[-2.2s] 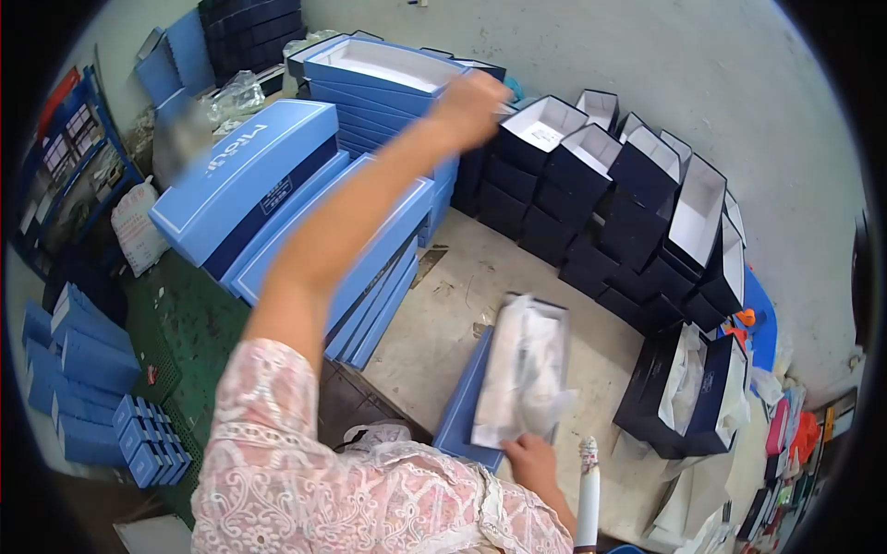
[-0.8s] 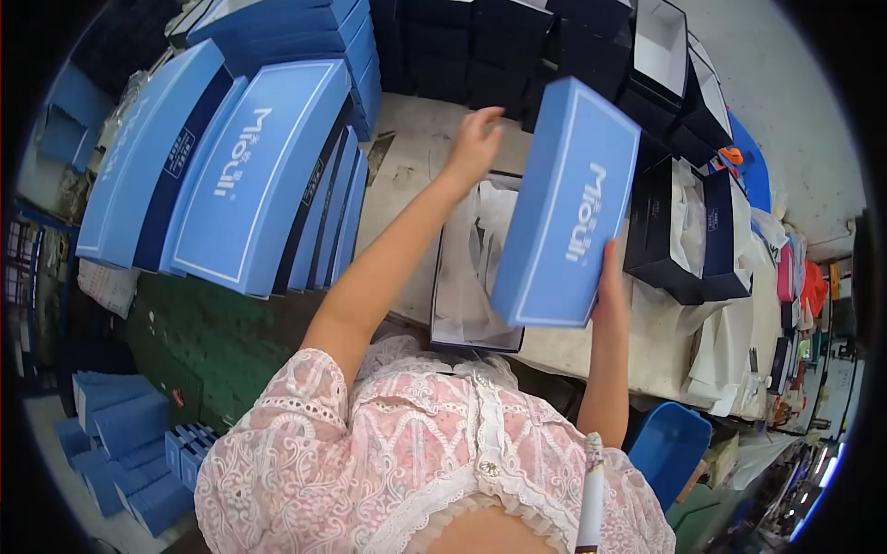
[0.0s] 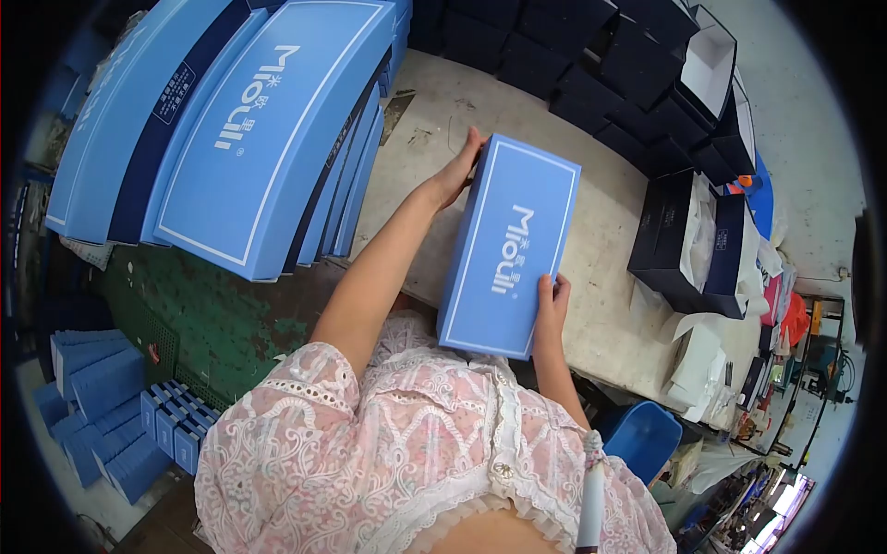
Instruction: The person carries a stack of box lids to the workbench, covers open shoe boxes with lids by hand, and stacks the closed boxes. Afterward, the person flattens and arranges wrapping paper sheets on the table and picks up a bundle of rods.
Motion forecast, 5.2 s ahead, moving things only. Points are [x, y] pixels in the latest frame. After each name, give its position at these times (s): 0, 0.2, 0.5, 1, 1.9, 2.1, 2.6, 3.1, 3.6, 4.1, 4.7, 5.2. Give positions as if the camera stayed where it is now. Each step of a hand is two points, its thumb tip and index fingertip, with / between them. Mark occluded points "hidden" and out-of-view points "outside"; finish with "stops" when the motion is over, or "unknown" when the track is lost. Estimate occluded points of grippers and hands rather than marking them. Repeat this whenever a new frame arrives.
light blue Miouli box lid: [510, 245] [505, 271] [505, 271] [508, 249] [496, 254] [493, 247] [495, 273] [214, 90] [206, 89] stops
navy shoe box with tissue-wrapped shoes: [467, 229] hidden hidden hidden hidden hidden [464, 210] hidden hidden hidden [290, 100] [290, 100]
closed blue Miouli shoe box: hidden hidden hidden hidden hidden hidden [487, 301] [459, 224] [402, 198] stops
light blue Miouli box lid: outside outside outside outside outside outside outside outside outside outside [744, 318] [713, 358]
left hand: [471, 130]/[499, 146] [496, 168]/[496, 167] [496, 165]/[496, 175] [489, 154]/[486, 151] [475, 281]/[446, 240] [476, 291]/[454, 246] [461, 335]/[473, 270] [114, 136]/[135, 63] [240, 340]/[235, 316] [358, 295]/[363, 280] [629, 270]/[630, 247] [655, 245]/[656, 224]
right hand: [542, 278]/[548, 275] [548, 255]/[560, 243] [578, 190]/[549, 192] [568, 170]/[562, 170] [537, 272]/[528, 263] [529, 273]/[520, 262] [513, 270]/[513, 259] [487, 243]/[486, 232] [442, 110]/[462, 85] outside [720, 378]/[718, 362] [686, 402]/[679, 385]

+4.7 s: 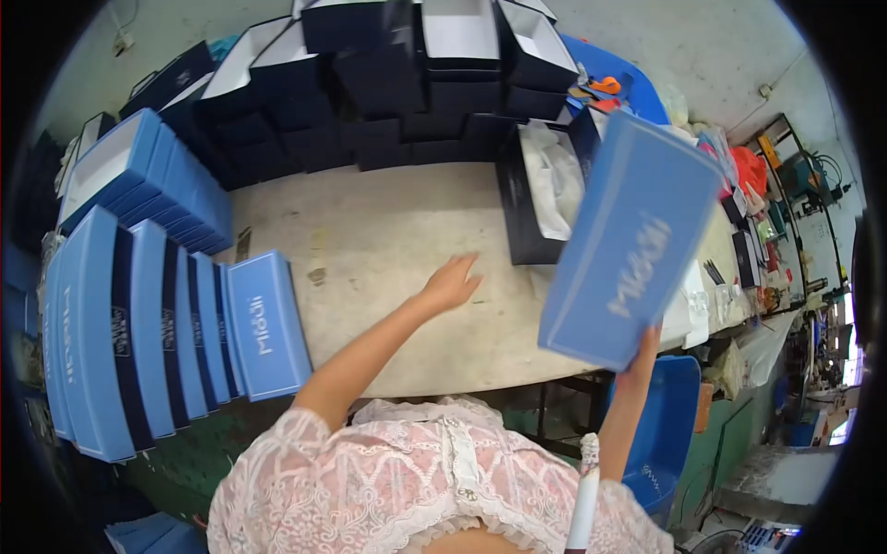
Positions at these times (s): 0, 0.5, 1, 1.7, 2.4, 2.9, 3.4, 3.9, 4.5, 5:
light blue Miouli box lid: [632, 242] [644, 298] [471, 301] [411, 308] [416, 352] [412, 346] [409, 344] [245, 318] stops
navy shoe box with tissue-wrapped shoes: [543, 191] [535, 204] [408, 318] hidden hidden hidden hidden hidden hidden [286, 319]
navy shoe box with tissue-wrapped shoes: hidden hidden [532, 206] [532, 206] [532, 206] [532, 206] [532, 206] [532, 206] [466, 246] [395, 268]
left hand: [478, 277]/[471, 252] [498, 232]/[491, 210] [397, 368]/[378, 349] [335, 251]/[362, 249] [365, 292]/[371, 294] [359, 283]/[347, 272] [382, 345]/[358, 337] [251, 328]/[230, 304] [134, 143]/[127, 139] [129, 153]/[130, 150]
right hand: [648, 325]/[644, 303] [644, 358]/[629, 343] [503, 326]/[485, 333] [459, 334]/[461, 328] [426, 268]/[417, 276] [413, 264]/[417, 251] [431, 336]/[439, 316] [363, 277]/[369, 244] [449, 307]/[455, 287] [385, 334]/[383, 321]

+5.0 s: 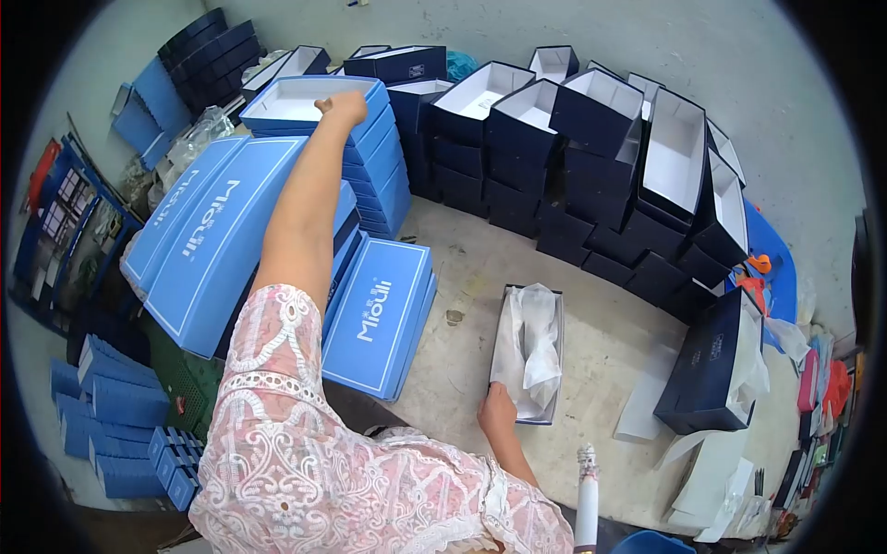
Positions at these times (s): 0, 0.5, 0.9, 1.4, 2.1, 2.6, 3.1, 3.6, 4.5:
light blue Miouli box lid: [310, 107] [311, 73] [566, 315] [539, 372] [521, 405] [513, 420] [510, 424] [512, 414] [364, 296]
navy shoe box with tissue-wrapped shoes: [528, 353] [415, 315] stops
left hand: [353, 109]/[352, 106] [413, 11]/[397, 19] [565, 220]/[568, 239] [512, 256]/[514, 262] [521, 329]/[523, 331] [514, 347]/[513, 349] [510, 352]/[506, 340] [482, 418]/[473, 398] [415, 319]/[419, 279]
right hand: [486, 400]/[492, 389] [516, 372]/[540, 347] [594, 357]/[605, 333] [562, 398]/[560, 401] [557, 385]/[564, 378] [567, 359]/[553, 363] [560, 364]/[564, 358] [528, 434]/[547, 421] [720, 402]/[740, 388]

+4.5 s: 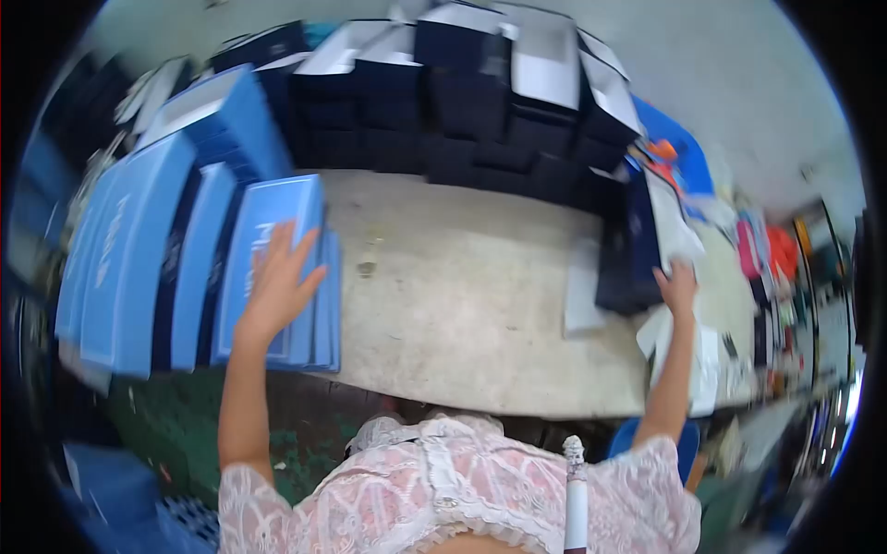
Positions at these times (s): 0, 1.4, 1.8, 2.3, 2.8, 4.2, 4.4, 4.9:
light blue Miouli box lid: [194, 108] [500, 217] [483, 292] [477, 292] [470, 341] [475, 294] [473, 304] [470, 313]
navy shoe box with tissue-wrapped shoes: [656, 233] [312, 255] stops
left hand: [320, 269]/[311, 229] [442, 95]/[461, 116] [451, 220]/[449, 214] [462, 227]/[462, 231] [455, 284]/[455, 288] [451, 259]/[451, 262] [449, 259]/[448, 259] [450, 314]/[435, 289]
right hand: [657, 273]/[673, 255] [530, 268]/[543, 245] [509, 320]/[512, 319] [497, 327]/[509, 323] [515, 294]/[505, 295] [506, 264]/[497, 273] [500, 269]/[498, 271] [492, 322]/[507, 305]

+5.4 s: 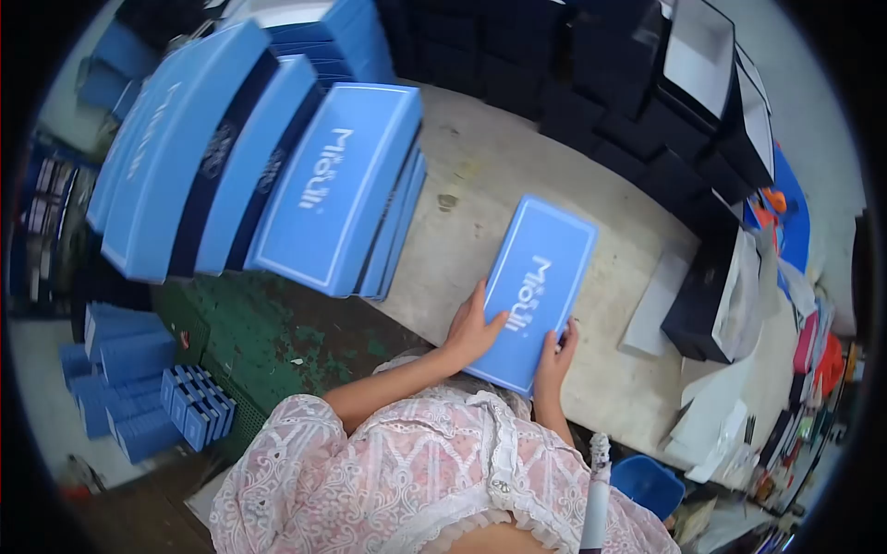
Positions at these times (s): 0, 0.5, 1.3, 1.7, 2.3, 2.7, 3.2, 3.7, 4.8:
light blue Miouli box lid: [532, 295] [315, 154] [329, 147] stops
light blue Miouli box lid: [291, 14] [291, 14] [287, 12] [286, 13] [284, 3] outside outside [600, 297] [521, 345]
navy shoe box with tissue-wrapped shoes: [717, 294] [717, 294] [693, 283] [581, 274] [596, 291] [601, 300] [629, 348] [629, 348] hidden
left hand: [503, 312]/[481, 274] [293, 173]/[287, 120] outside [318, 3]/[314, 4] outside/[301, 5] outside unknown
right hand: [550, 331]/[567, 316] [397, 236]/[426, 172] [651, 325]/[666, 310] [530, 318]/[542, 298] [543, 361]/[549, 346] [540, 363]/[547, 349] [640, 341]/[663, 323] [640, 341]/[636, 325] [597, 289]/[580, 285]

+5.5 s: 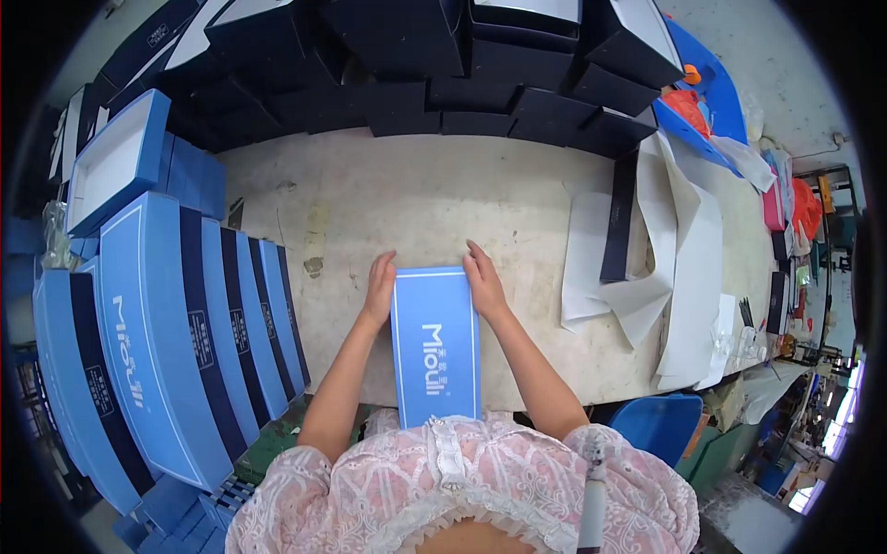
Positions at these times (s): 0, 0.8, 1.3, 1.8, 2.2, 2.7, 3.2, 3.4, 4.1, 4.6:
light blue Miouli box lid: [435, 346] [439, 340] [446, 372] stops
navy shoe box with tissue-wrapped shoes: [622, 219] [621, 263] [466, 352] [438, 349] stops
large white wrapping paper sheets: [656, 249] [656, 249] [656, 249] [650, 268] [644, 235] [660, 241] [685, 367] [688, 412] [704, 389] [713, 300]
left hand: [393, 265]/[395, 250] [487, 352]/[483, 314] [420, 373]/[408, 335] [395, 375]/[382, 343] [389, 375]/[376, 347] [384, 366]/[367, 340] [396, 472]/[390, 455] [454, 518]/[465, 512] [679, 406]/[673, 397] [717, 293]/[712, 284]
right hand: [465, 260]/[470, 245] [622, 299]/[625, 296] [439, 456]/[441, 440] [605, 270]/[639, 243] [620, 193]/[645, 167] [687, 251]/[688, 250] [708, 439]/[709, 431] [698, 472]/[697, 471] [737, 435]/[747, 408] [751, 337]/[751, 318]

